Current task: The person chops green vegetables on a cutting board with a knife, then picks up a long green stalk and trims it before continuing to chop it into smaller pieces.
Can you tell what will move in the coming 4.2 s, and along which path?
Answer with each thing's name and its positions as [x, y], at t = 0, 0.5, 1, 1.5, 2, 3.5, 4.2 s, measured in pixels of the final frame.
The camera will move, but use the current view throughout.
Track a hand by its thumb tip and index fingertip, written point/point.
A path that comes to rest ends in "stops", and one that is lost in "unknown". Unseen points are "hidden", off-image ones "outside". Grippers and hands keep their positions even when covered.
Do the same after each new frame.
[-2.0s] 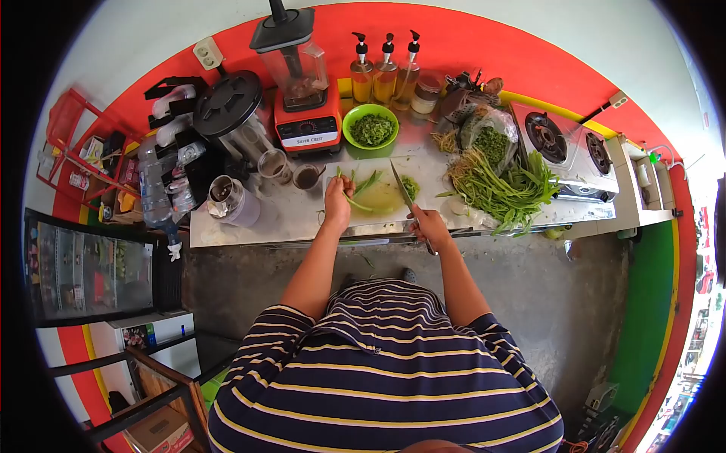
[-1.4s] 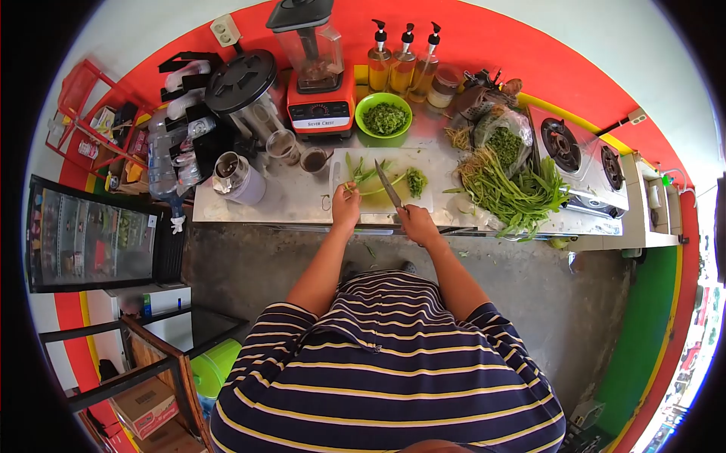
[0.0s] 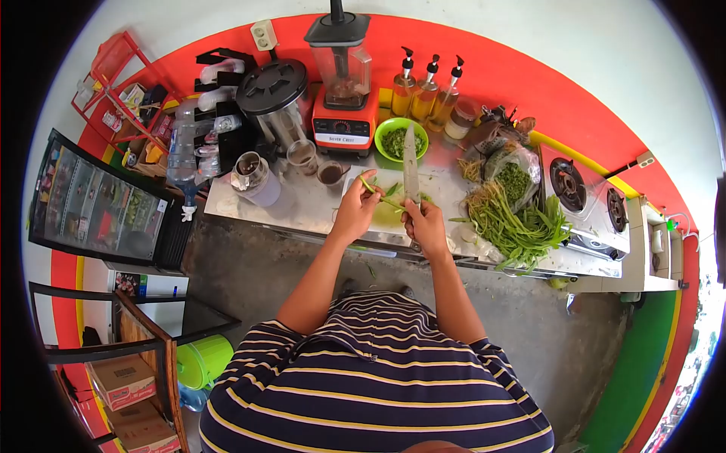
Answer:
kitchen knife: [411, 178] [413, 172] [386, 189] [392, 185] [391, 187] [364, 175] [417, 177]
long green stalk: [385, 198] [388, 172] [390, 165] [401, 168] [403, 173] [388, 173] [409, 204]
left hand: [378, 191]/[375, 170] [388, 174]/[395, 174] [387, 163]/[392, 163] [398, 169]/[404, 167] [397, 164]/[402, 162] [391, 199]/[387, 202] [376, 218]/[371, 217]
right hand: [408, 197]/[404, 209] [423, 199]/[417, 201] [414, 212]/[417, 193] [419, 210]/[421, 189] [417, 213]/[418, 185] [399, 209]/[396, 175] [428, 203]/[434, 187]

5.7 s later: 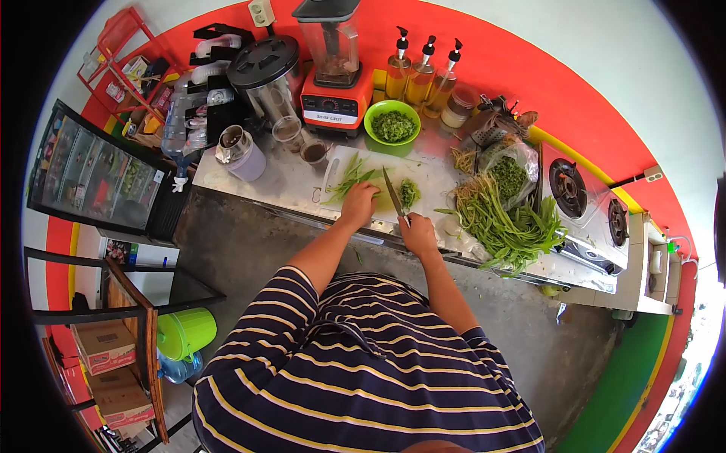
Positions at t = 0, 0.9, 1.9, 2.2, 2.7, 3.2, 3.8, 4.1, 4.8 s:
left hand: [374, 197]/[378, 188] [379, 205]/[385, 201] [379, 202]/[380, 201] stops
right hand: [400, 215]/[407, 218] [390, 224]/[398, 226] [390, 224]/[395, 222] [389, 220]/[394, 218] [386, 225]/[391, 221] stops

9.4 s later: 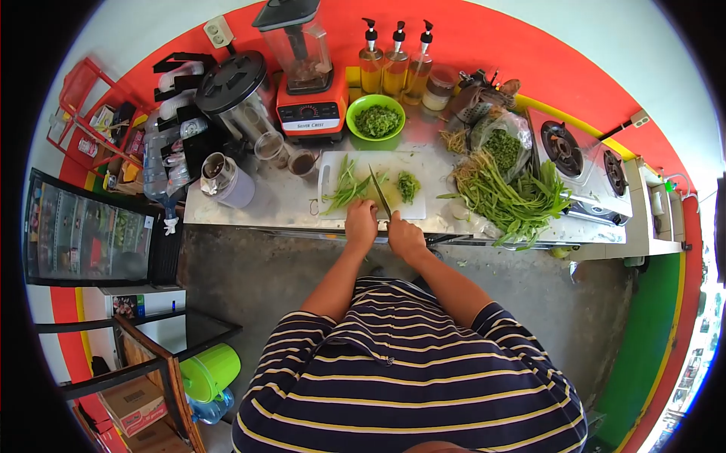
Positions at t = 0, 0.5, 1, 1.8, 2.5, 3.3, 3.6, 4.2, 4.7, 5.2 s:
kitchen knife: [381, 195] [386, 189] [385, 199] [383, 197] [380, 195] [379, 199] [378, 197] [376, 196] [399, 190] [391, 207]
long green stalk: [375, 205] [383, 201] [385, 203] [383, 204] [380, 203] [379, 205] [378, 205] [376, 208] [382, 183] [367, 181]
left hand: [374, 206]/[373, 204] [383, 202]/[384, 199] [383, 203]/[386, 200] [382, 205]/[383, 203] [378, 205]/[378, 205] [378, 209]/[376, 208] [378, 210]/[377, 209] [375, 209]/[375, 208] [382, 186]/[379, 178] [369, 182]/[367, 174]
right hand: [393, 221]/[399, 219] [392, 216]/[402, 214] [399, 226]/[401, 222] [396, 222]/[399, 218] [393, 224]/[396, 218] [392, 229]/[396, 221] [391, 225]/[395, 218] [389, 227]/[392, 217] [406, 218]/[414, 215] [408, 229]/[413, 223]

